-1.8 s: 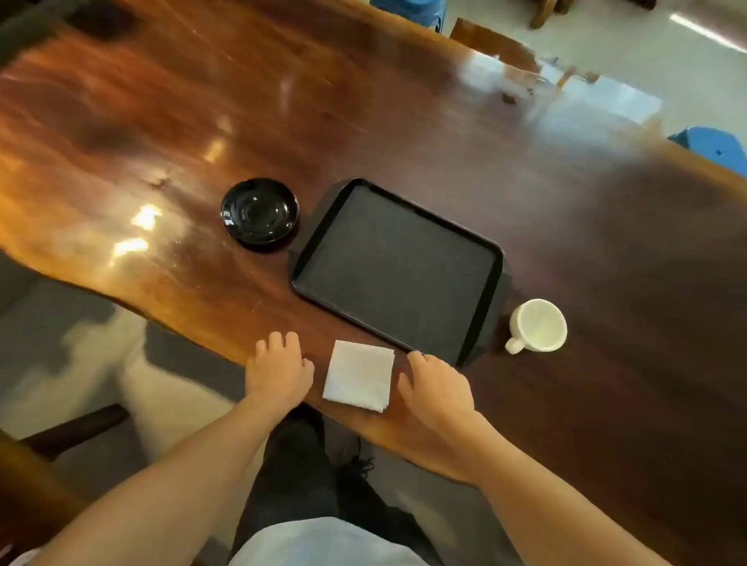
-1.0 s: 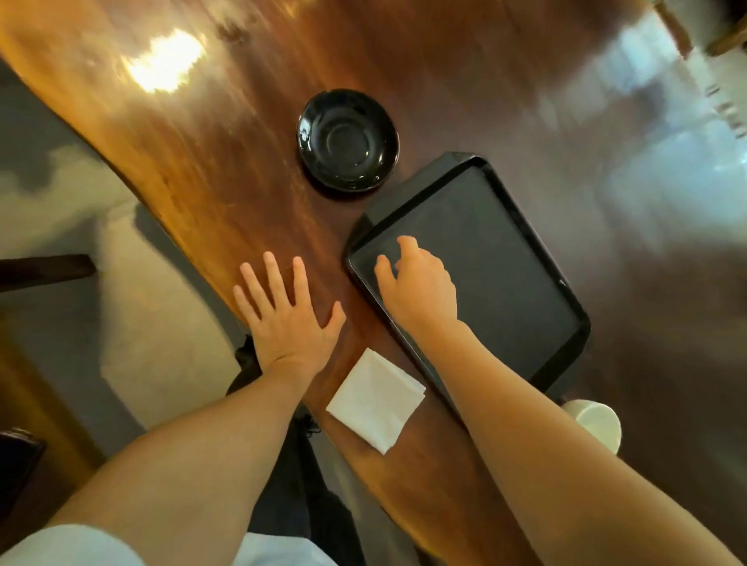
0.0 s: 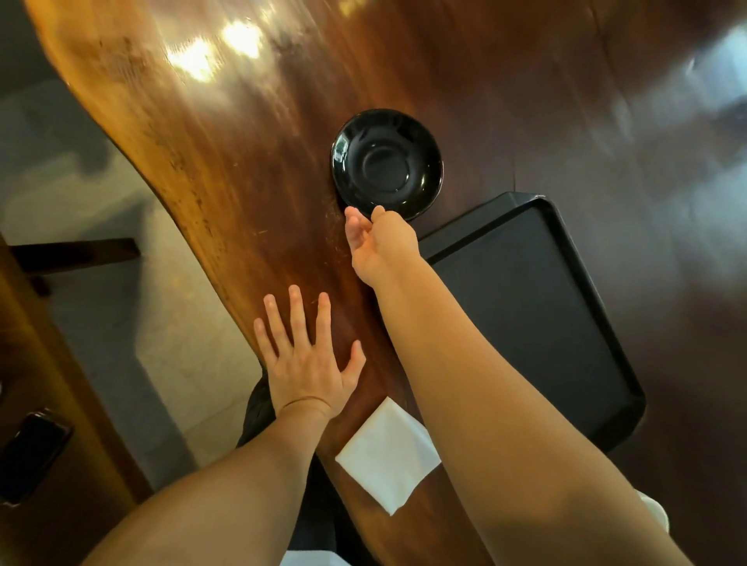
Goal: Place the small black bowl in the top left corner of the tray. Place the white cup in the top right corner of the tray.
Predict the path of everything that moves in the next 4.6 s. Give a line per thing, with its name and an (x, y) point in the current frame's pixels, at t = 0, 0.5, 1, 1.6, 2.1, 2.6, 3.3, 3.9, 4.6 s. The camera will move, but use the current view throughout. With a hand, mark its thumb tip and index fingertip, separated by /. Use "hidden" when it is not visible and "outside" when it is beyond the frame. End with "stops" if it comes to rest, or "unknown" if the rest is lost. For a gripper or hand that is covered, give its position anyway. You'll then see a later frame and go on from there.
small black bowl: (386, 166) (427, 174) (525, 245) (530, 270) stops
white cup: (655, 511) (655, 511) (655, 511) (655, 511) (655, 511) (655, 511) (638, 534) (665, 537) (647, 442)
right hand: (367, 214)/(360, 212) (412, 233)/(408, 237) (500, 289)/(487, 288) (504, 307)/(491, 302) (511, 313)/(490, 312) (564, 431)/(558, 424) (611, 528)/(587, 521) (634, 539)/(624, 533) (616, 449)/(603, 445)

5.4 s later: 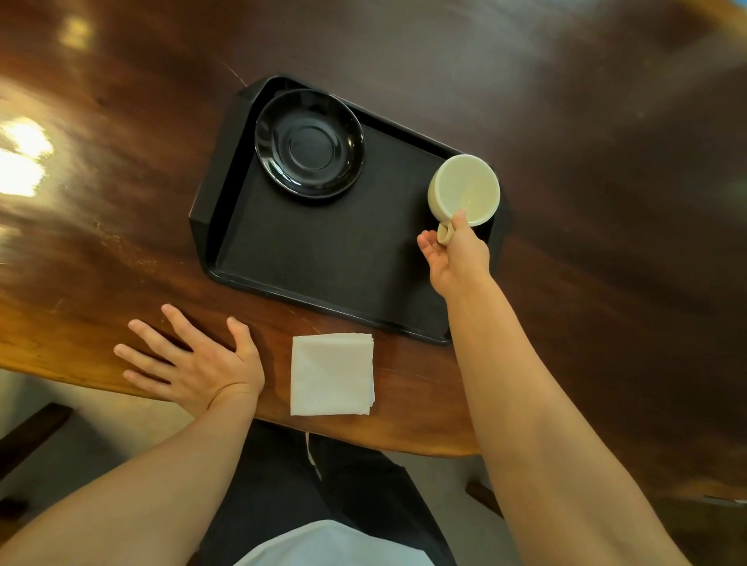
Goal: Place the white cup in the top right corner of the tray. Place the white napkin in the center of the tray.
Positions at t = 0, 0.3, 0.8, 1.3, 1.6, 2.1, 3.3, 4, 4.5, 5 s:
white cup: (465, 193) (462, 193) (462, 194) (462, 194) (462, 194) (462, 194) (462, 194) (483, 183) stops
folded white napkin: (333, 373) (333, 373) (333, 373) (333, 373) (319, 387) (319, 357) (360, 260) stops
right hand: (454, 212)/(443, 224) (449, 212)/(439, 227) (387, 311)/(383, 309) (320, 374)/(310, 326) (322, 366)/(316, 332) (331, 339)/(326, 322) (438, 234)/(437, 236) (462, 215)/(448, 220) (438, 232)/(427, 239) (306, 203)/(303, 207)

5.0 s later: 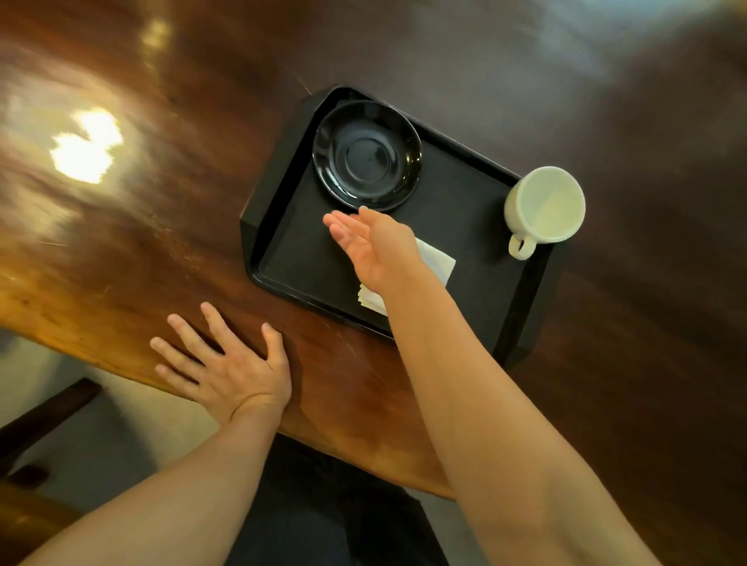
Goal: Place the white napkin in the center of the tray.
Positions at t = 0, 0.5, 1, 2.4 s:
folded white napkin: (423, 267) (423, 267) (400, 277) (417, 279)
right hand: (356, 215)/(351, 218) (360, 196)/(354, 199) (433, 277)/(433, 255) (447, 294)/(463, 279)

